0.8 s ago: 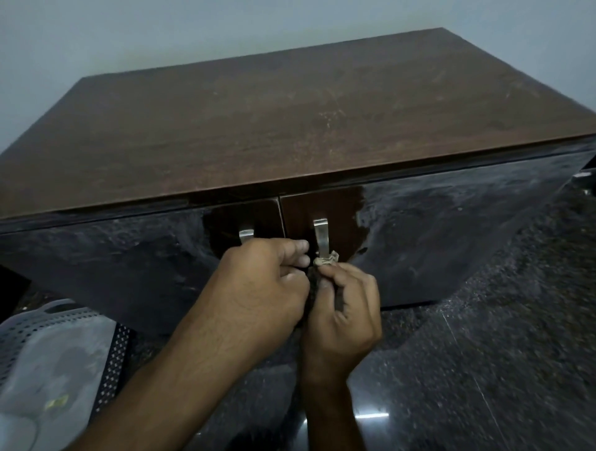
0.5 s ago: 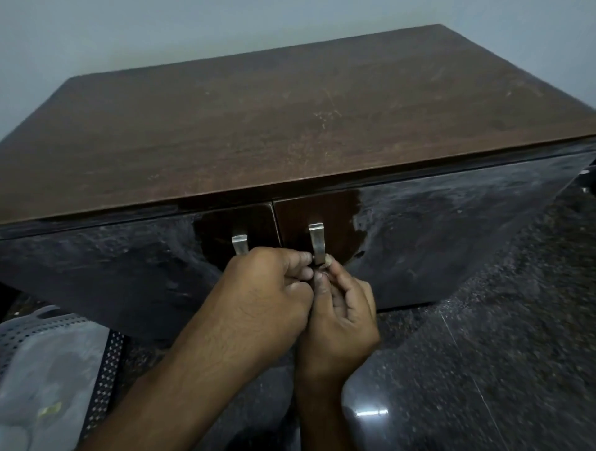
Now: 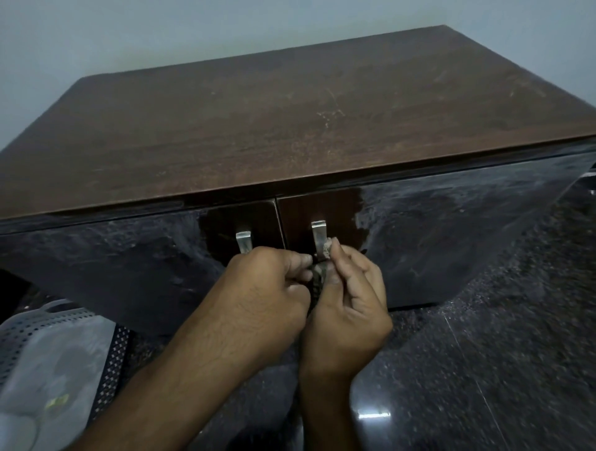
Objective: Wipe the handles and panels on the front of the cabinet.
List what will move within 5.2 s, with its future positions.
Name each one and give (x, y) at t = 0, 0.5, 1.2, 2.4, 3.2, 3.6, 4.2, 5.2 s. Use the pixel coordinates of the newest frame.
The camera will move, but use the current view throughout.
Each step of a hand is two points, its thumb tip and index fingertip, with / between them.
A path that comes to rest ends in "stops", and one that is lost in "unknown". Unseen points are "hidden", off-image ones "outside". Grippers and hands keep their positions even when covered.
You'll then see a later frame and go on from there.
striped beige rag: (321, 265) (315, 278) (316, 264) (241, 238) (248, 252) (250, 261) (252, 251) (263, 291)
left hand: (297, 282)/(314, 244) (299, 276)/(314, 236) (257, 282)/(274, 277) (229, 257)/(241, 263) (238, 264)/(246, 249) (247, 265)/(258, 263) (245, 257)/(256, 262) (243, 305)/(252, 285)
right hand: (331, 263)/(332, 245) (321, 270)/(330, 250) (322, 258)/(326, 250) (241, 244)/(245, 247) (237, 263)/(246, 266) (247, 270)/(256, 261) (252, 267)/(259, 258) (268, 284)/(272, 271)

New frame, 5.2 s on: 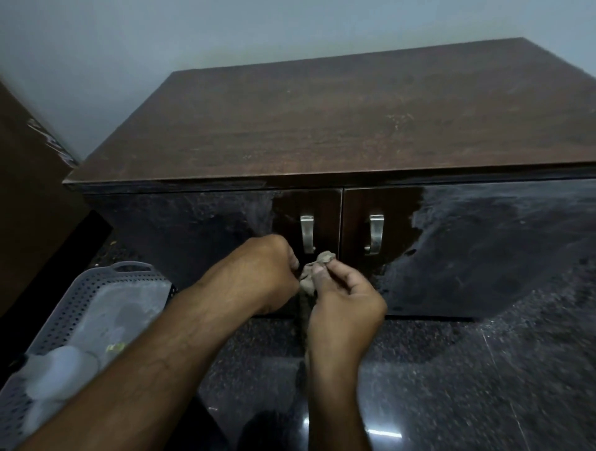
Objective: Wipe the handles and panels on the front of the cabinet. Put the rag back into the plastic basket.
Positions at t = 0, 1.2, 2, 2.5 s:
striped beige rag: (314, 272) (262, 304) (109, 340) (118, 347)
left hand: (296, 282)/(304, 267) (227, 316)/(240, 306) (99, 354)/(80, 336) (106, 356)/(109, 350)
right hand: (320, 268)/(325, 256) (275, 299)/(249, 292) (115, 325)/(115, 332) (128, 332)/(126, 327)

